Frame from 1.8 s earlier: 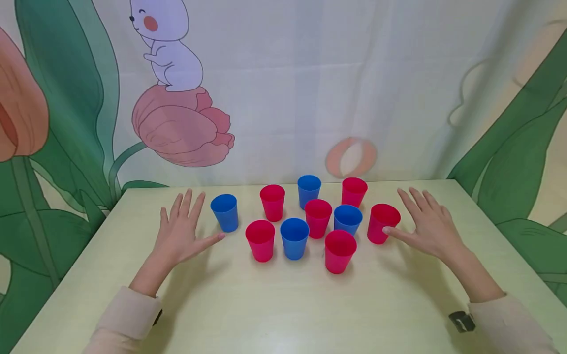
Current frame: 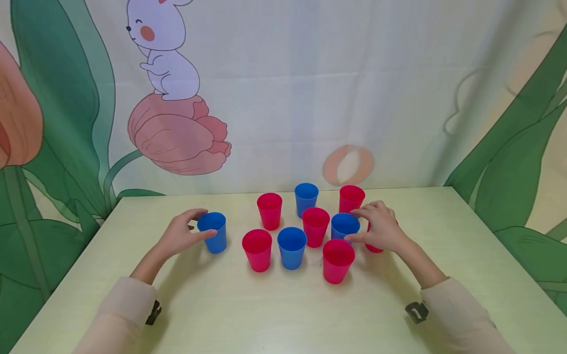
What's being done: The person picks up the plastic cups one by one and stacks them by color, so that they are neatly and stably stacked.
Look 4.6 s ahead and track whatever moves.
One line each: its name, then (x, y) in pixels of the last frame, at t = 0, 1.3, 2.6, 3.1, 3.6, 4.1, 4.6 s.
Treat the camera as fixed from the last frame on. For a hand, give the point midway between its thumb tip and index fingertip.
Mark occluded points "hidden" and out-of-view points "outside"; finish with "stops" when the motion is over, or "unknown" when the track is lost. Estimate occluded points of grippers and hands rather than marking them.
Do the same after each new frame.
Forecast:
blue plastic cup: (344, 227) (353, 220) (334, 195) (322, 192) (306, 189) (283, 189) (255, 192)
right hand: (344, 221) (352, 209) (335, 184) (324, 180) (308, 176) (287, 177) (261, 180)

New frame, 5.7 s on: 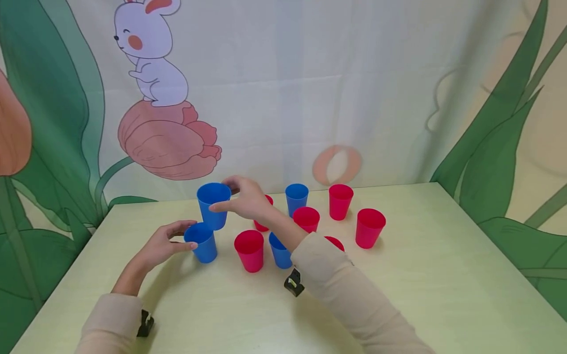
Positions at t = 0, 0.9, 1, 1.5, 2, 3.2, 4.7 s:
blue plastic cup: (214, 206) (201, 215) (200, 216) (198, 223) (198, 229) stops
right hand: (222, 193) (209, 202) (209, 203) (207, 213) (207, 222) (206, 218) (249, 215)

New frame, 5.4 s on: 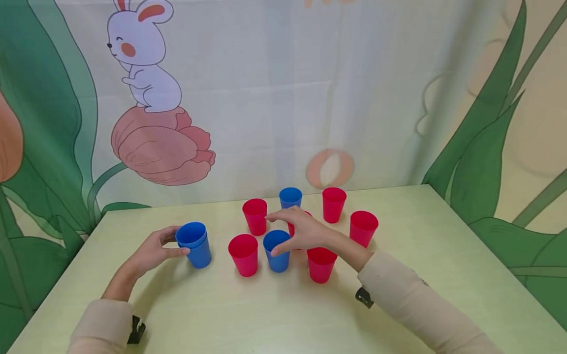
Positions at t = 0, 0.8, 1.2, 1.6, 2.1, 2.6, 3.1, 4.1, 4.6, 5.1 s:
blue plastic cup: (276, 252) (276, 252) (277, 248) (277, 244) (278, 240) (275, 233) (267, 228) (247, 212) (234, 208) (223, 205)
right hand: (270, 230) (279, 235) (280, 237) (280, 233) (281, 226) (279, 218) (274, 213) (253, 199) (241, 193) (228, 192)

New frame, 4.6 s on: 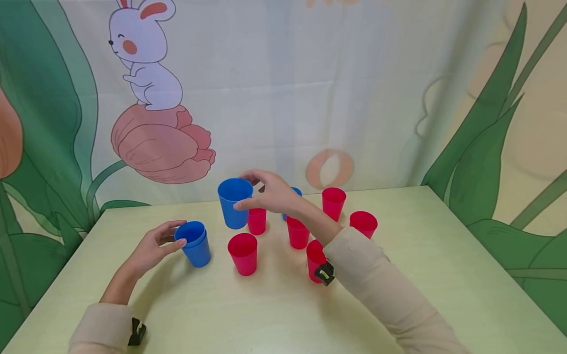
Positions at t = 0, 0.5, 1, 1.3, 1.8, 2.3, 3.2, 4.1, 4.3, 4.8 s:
blue plastic cup: (236, 203) (221, 202) (206, 203) (200, 204) (193, 211) (189, 218) (190, 224) stops
right hand: (241, 191) (228, 190) (215, 192) (209, 193) (202, 199) (197, 208) (200, 215) (200, 220) (200, 222) (206, 217)

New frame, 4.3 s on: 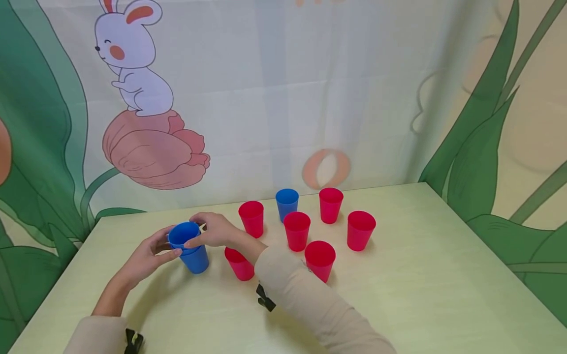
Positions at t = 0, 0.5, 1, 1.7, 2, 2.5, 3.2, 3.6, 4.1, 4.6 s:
right hand: (196, 228) (202, 222) (208, 218) (227, 216) (239, 215) (259, 212) (280, 202) (281, 196) stops

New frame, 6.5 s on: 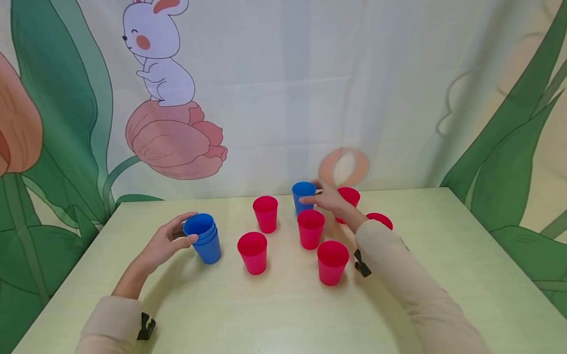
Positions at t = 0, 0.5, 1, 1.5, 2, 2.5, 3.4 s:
blue plastic cup: (304, 197) (306, 193) (307, 189) (305, 188) (305, 189) (298, 192) (270, 196)
right hand: (304, 189) (307, 183) (306, 179) (304, 177) (304, 179) (299, 180) (272, 184)

